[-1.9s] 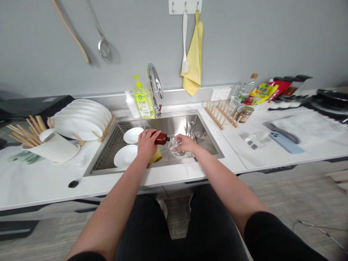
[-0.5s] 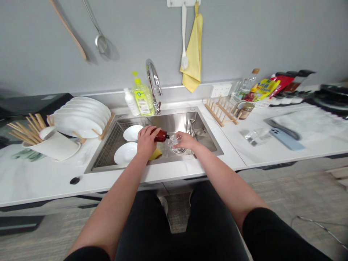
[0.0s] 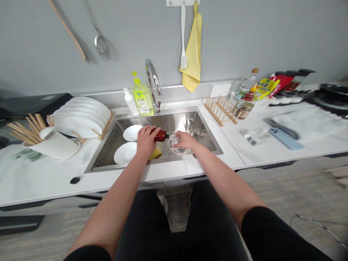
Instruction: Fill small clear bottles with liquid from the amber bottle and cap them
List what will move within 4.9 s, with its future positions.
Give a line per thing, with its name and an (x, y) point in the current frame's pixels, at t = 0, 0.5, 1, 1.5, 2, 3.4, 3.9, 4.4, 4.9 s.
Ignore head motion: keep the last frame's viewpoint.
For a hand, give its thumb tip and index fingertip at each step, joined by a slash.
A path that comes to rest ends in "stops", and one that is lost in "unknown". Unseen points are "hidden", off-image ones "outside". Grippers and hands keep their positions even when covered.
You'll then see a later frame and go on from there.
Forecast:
amber bottle: (159, 136) (159, 135) (159, 134) (159, 134) (159, 133) (160, 130) (160, 129) stops
left hand: (154, 139)/(160, 129) (154, 138)/(160, 128) (153, 138)/(159, 128) (154, 137)/(160, 127) (154, 138)/(160, 127) (153, 134)/(161, 125) (153, 132)/(162, 123) stops

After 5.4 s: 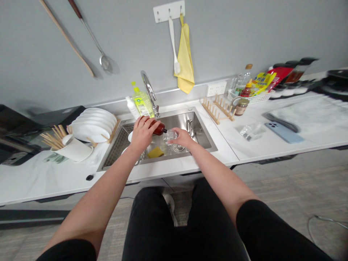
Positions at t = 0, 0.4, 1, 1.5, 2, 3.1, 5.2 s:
amber bottle: (158, 128) (159, 127) (161, 125) (164, 124) (166, 124) (168, 122) (123, 170)
left hand: (152, 131)/(161, 123) (153, 130)/(162, 121) (154, 127)/(165, 120) (156, 125)/(167, 119) (160, 124)/(171, 120) (166, 121)/(173, 118) (133, 173)/(126, 162)

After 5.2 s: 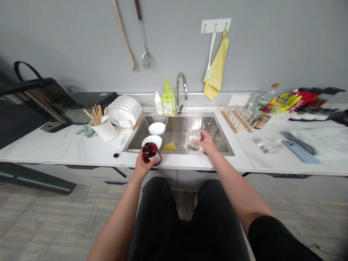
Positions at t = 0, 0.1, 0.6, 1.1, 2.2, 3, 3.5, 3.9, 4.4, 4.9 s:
amber bottle: (152, 154) (153, 153) (152, 154) (165, 153) stops
small clear square bottle: (195, 136) (194, 142) (193, 153) (194, 153) (194, 152) (194, 181) (188, 202) (193, 223) (198, 238) (200, 247)
small white spray cap: hidden hidden hidden hidden hidden (142, 181) (176, 198) (188, 221) (197, 238) (201, 247)
left hand: (158, 159)/(151, 148) (158, 159)/(152, 149) (159, 163)/(152, 149) (170, 163)/(163, 147) unknown
right hand: (191, 142)/(195, 133) (191, 146)/(195, 137) (192, 161)/(195, 148) (193, 161)/(195, 149) (193, 161)/(195, 148) (190, 194)/(196, 169) (182, 221)/(189, 188) (184, 240)/(191, 203) outside/(194, 218) outside/(198, 221)

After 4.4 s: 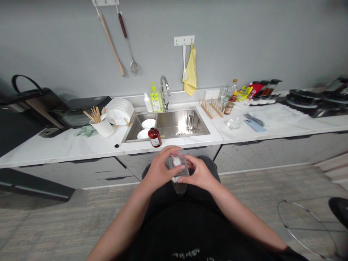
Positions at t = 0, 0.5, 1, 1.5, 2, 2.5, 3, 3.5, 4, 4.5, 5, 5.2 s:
small clear square bottle: (179, 168) (181, 172) (180, 174) (181, 175) (182, 171) (182, 170) (182, 162) (193, 142) (222, 126) (224, 124) stops
small white spray cap: (176, 161) (178, 163) (178, 165) (181, 165) (181, 162) (180, 162) (179, 154) (195, 140) hidden hidden hidden hidden
left hand: (182, 166)/(181, 151) (183, 168)/(177, 148) (180, 171)/(175, 150) (175, 169)/(173, 148) (184, 171)/(175, 150) (185, 168)/(180, 153) (185, 159)/(178, 145) (188, 148)/(184, 134) (179, 152)/(181, 146) (179, 154)/(182, 150) (160, 150)/(161, 149) (129, 143)/(128, 143)
right hand: (176, 182)/(177, 160) (178, 183)/(179, 161) (177, 184)/(179, 162) (179, 186)/(181, 164) (179, 181)/(183, 160) (179, 180)/(182, 161) (181, 173)/(185, 151) (193, 149)/(197, 138) (219, 130)/(228, 124) (221, 129)/(231, 123) (221, 128)/(231, 123) (204, 133)/(206, 131)

